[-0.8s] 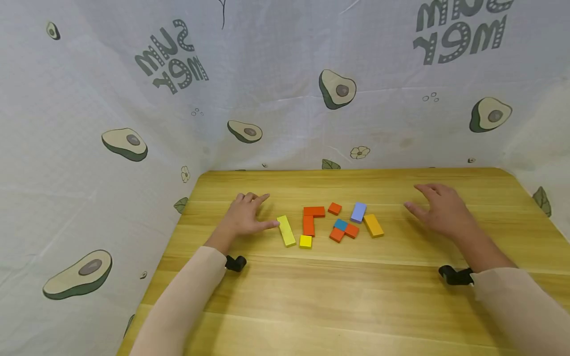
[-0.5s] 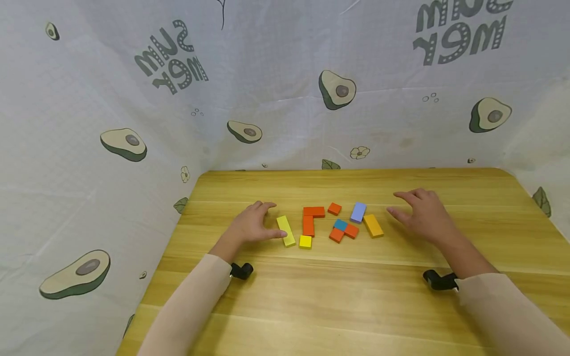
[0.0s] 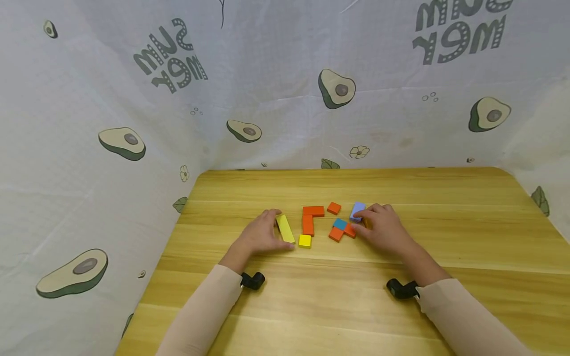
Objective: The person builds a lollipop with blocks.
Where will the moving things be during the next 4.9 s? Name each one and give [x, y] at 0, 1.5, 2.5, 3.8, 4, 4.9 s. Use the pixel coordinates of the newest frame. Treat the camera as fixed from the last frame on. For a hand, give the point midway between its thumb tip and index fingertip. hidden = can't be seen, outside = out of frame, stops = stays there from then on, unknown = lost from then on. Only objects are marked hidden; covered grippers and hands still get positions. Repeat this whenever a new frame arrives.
long pale yellow block: [285, 228] [317, 252] [326, 265] stops
blue square block: [340, 224] [339, 221] [339, 222] [338, 221] [332, 223] [323, 237]
left hand: [298, 230] [329, 255] [341, 267] [340, 268] unknown
right hand: [365, 224] [354, 223] [352, 221] [352, 223] [345, 227] [336, 240]

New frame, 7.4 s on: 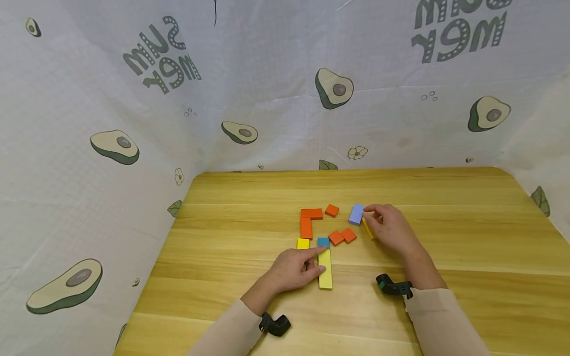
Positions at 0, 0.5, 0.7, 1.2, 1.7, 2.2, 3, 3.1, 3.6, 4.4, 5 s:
orange-yellow rectangular block: [368, 227] [372, 226] [371, 226] [376, 226] [359, 235] [344, 254] [340, 234] [338, 234] [329, 235] stops
red square block: [336, 238] [336, 238] [336, 238] [336, 238] [336, 238] [336, 238] [333, 222] stops
red square block: [349, 235] [349, 235] [349, 235] [349, 235] [349, 235] [349, 235] [344, 222] stops
right hand: [376, 215] [385, 234] [386, 236] [394, 237] [377, 245] [362, 260] [357, 238] [356, 238] [348, 239] stops

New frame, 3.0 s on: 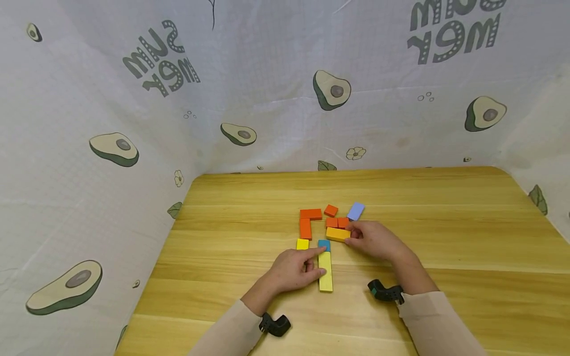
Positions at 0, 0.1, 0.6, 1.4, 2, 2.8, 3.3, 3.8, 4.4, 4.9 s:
orange-yellow rectangular block: [338, 234] [337, 234] [328, 235] stops
right hand: [356, 238] [355, 238] [347, 239] [347, 239] [346, 239] [350, 233] [349, 214] [342, 209] [343, 211] [338, 212]

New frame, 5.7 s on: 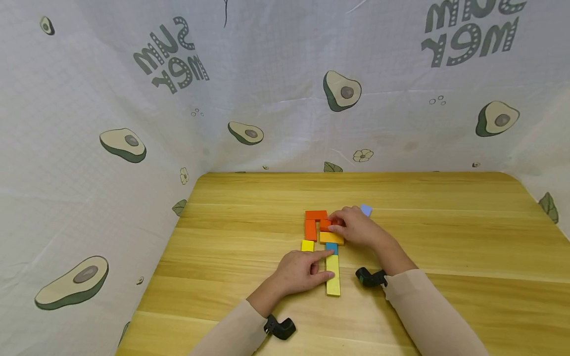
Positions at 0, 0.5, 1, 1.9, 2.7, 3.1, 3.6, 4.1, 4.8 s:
right hand: [340, 227] [338, 227] [338, 228] [349, 222] [355, 222] [355, 224] [352, 223] stops

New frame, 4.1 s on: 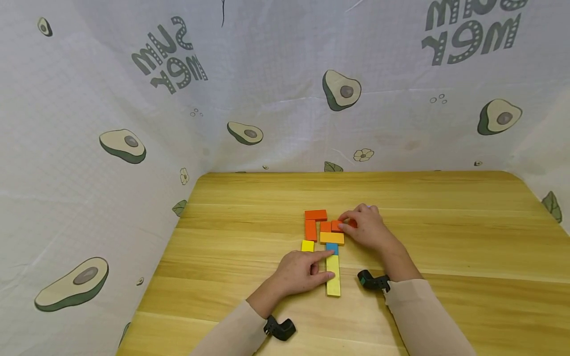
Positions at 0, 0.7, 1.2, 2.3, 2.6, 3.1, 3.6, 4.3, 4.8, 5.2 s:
red square block: [354, 223] [354, 223] [354, 223] [354, 223] [354, 223] [354, 223] [354, 223] [351, 218] [346, 207] [346, 207]
lavender rectangular block: [366, 212] [366, 212] [366, 212] [369, 215] [369, 215] [370, 216] [369, 236] [356, 236] [351, 223] [350, 223]
right hand: [351, 225] [351, 227] [362, 216] [379, 216] [380, 217] [381, 218] [380, 237] [367, 238] [363, 225] [362, 224]

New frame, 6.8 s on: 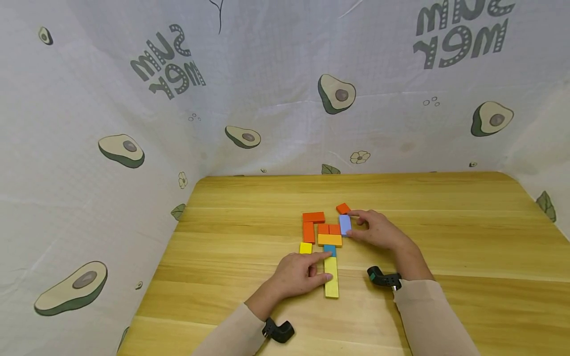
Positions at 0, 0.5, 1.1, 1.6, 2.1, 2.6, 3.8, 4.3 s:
left hand: [344, 267] [333, 251] [320, 232] [323, 226] [324, 222] [324, 221] [317, 239] [314, 253]

